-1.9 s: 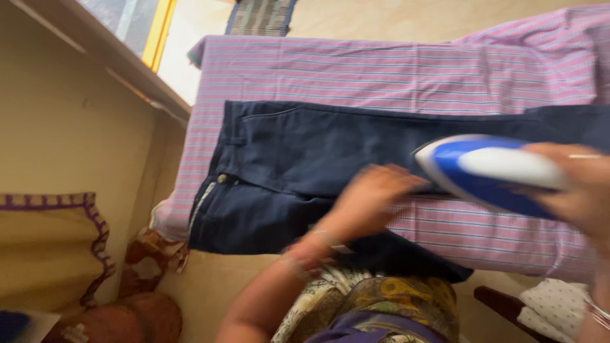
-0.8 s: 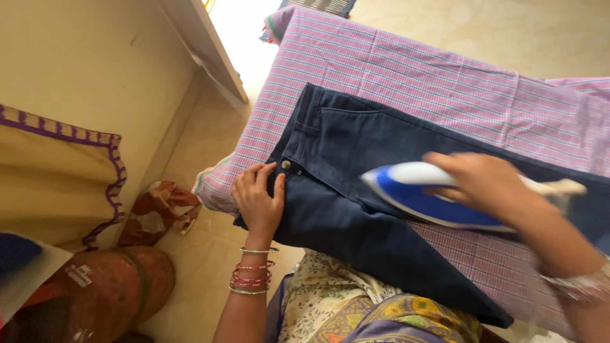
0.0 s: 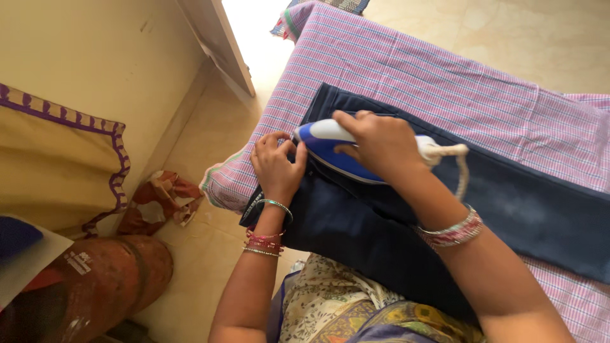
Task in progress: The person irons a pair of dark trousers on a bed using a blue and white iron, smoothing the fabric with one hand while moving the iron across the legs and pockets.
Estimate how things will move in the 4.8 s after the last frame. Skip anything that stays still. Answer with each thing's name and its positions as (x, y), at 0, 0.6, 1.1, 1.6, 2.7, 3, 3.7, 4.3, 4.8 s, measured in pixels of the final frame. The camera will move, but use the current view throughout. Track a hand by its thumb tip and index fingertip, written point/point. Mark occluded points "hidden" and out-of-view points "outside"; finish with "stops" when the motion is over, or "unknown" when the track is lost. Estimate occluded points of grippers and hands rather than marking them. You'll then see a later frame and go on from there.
blue and white iron: (357, 150) (454, 192) (372, 153) (458, 193) (416, 144) (362, 103) (540, 191) (416, 123) (478, 152)
left hand: (301, 144)/(294, 152) (303, 149)/(294, 156) (301, 146)/(291, 158) (304, 141)/(293, 133) (312, 131)/(301, 130) (312, 129)/(301, 127) (313, 129)/(302, 130) (322, 98)/(313, 102) (321, 96)/(312, 96)
right hand: (339, 153)/(340, 120) (444, 187)/(452, 152) (353, 154)/(355, 121) (453, 194)/(460, 157) (410, 134)/(419, 100) (346, 95)/(349, 61) (544, 193)/(551, 157) (434, 73)/(437, 103) (503, 116)/(506, 128)

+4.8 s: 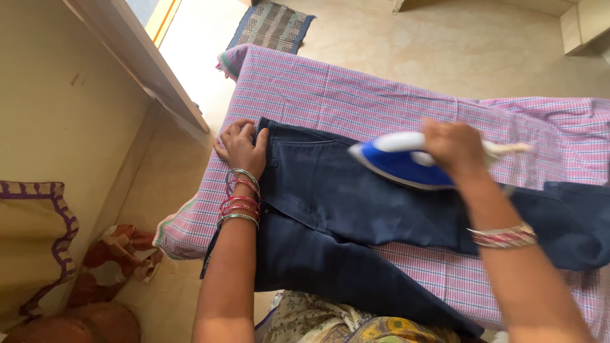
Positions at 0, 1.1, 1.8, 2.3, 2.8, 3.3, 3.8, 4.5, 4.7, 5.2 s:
blue and white iron: (415, 160) (389, 182) (381, 193) (386, 212) (436, 243) (380, 216) (420, 265) (411, 207) (424, 233) (433, 219)
left hand: (265, 130)/(257, 131) (265, 127)/(255, 133) (283, 165)/(291, 145) (261, 163)/(261, 147) (379, 291)/(385, 267) (342, 292)/(347, 290) (377, 196)/(384, 179) (364, 177)/(370, 158) (371, 178)/(372, 159) (385, 179)/(392, 159)
right hand: (428, 126)/(433, 135) (403, 154)/(405, 156) (382, 164)/(383, 159) (390, 184)/(390, 177) (427, 248)/(413, 208) (359, 208)/(351, 173) (418, 260)/(406, 212) (405, 176)/(401, 158) (418, 206)/(411, 189) (429, 188)/(427, 171)

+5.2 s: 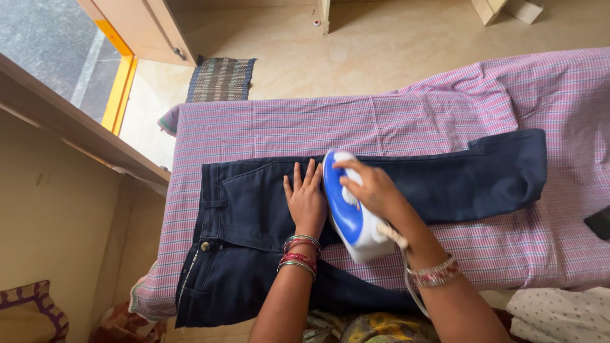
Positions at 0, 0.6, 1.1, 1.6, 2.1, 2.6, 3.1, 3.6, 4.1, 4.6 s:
blue and white iron: (355, 205) (372, 237) (350, 179) (367, 231) (347, 182) (374, 232) (361, 187) (382, 212) (386, 212) (386, 201)
right hand: (341, 179)/(336, 165) (358, 217)/(353, 202) (337, 151)/(336, 137) (354, 210)/(349, 194) (333, 154)/(331, 141) (364, 211)/(360, 197) (350, 159)/(348, 147) (375, 190)/(372, 177) (381, 188)/(376, 173) (381, 176)/(376, 160)

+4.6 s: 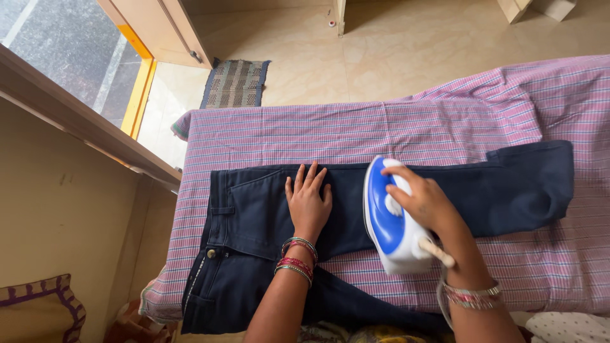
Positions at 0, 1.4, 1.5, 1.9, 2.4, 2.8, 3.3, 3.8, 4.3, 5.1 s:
blue and white iron: (393, 214) (403, 219) (404, 235) (391, 218) (379, 250) (362, 210) (356, 240) (338, 208) (334, 245) (315, 226)
left hand: (327, 186)/(324, 169) (327, 187)/(324, 170) (327, 186)/(324, 170) (326, 186)/(324, 170) (323, 184)/(324, 170) (318, 187)/(324, 169) (256, 179)/(233, 165) (226, 184)/(208, 169) stops
right hand: (388, 189)/(384, 172) (399, 193)/(396, 176) (397, 213)/(393, 193) (383, 194)/(380, 179) (368, 228)/(363, 210) (350, 186)/(347, 168) (345, 216)/(340, 198) (324, 182)/(321, 165) (323, 227)/(315, 208) (302, 211)/(295, 187)

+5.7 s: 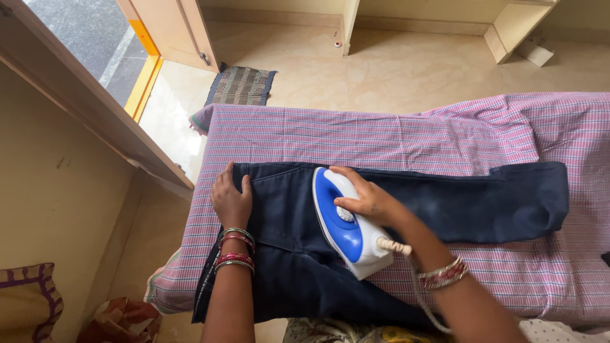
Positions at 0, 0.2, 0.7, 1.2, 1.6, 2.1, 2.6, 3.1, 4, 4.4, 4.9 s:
blue and white iron: (347, 221) (354, 214) (358, 204) (317, 207) (401, 196) (294, 168) (320, 174) (312, 184) (387, 206) (294, 205) (402, 229)
left hand: (246, 177)/(229, 162) (244, 177)/(227, 164) (237, 177)/(226, 165) (228, 172)/(223, 167) (235, 175)/(226, 168) (206, 178)/(192, 168) (202, 180)/(192, 170) (201, 179)/(194, 169) (205, 179)/(201, 168) (206, 174)/(201, 165) (243, 195)/(216, 188)
right hand: (336, 201)/(332, 169) (343, 206)/(324, 167) (359, 169)/(370, 186) (313, 177)/(326, 192) (418, 162)/(419, 181) (294, 134)/(302, 146) (324, 148)/(328, 149) (314, 148)/(326, 166) (396, 171)/(405, 187) (285, 175)/(302, 188) (404, 203)/(403, 199)

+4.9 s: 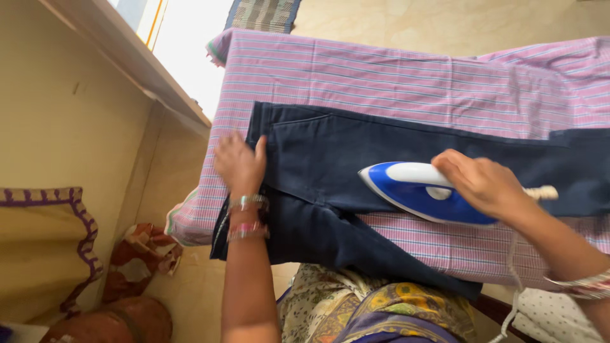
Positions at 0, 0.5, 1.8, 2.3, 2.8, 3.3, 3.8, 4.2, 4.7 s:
blue and white iron: (431, 192) (430, 210) (390, 177) (402, 188) (415, 196) (415, 176) (425, 203) (424, 191) (418, 175)
dark navy trousers: (358, 194) (355, 193) (321, 196) stops
left hand: (262, 139)/(233, 129) (259, 144)/(234, 134) (340, 154)/(340, 133) (339, 153)/(341, 131) (366, 152)/(364, 129) stops
right hand: (439, 165)/(437, 160) (428, 209)/(416, 174) (388, 168)/(378, 150) (398, 183)/(390, 163) (413, 190)/(406, 167) (414, 167)/(408, 145) (423, 197)/(416, 176) (423, 185)/(414, 163) (417, 166)/(411, 144)

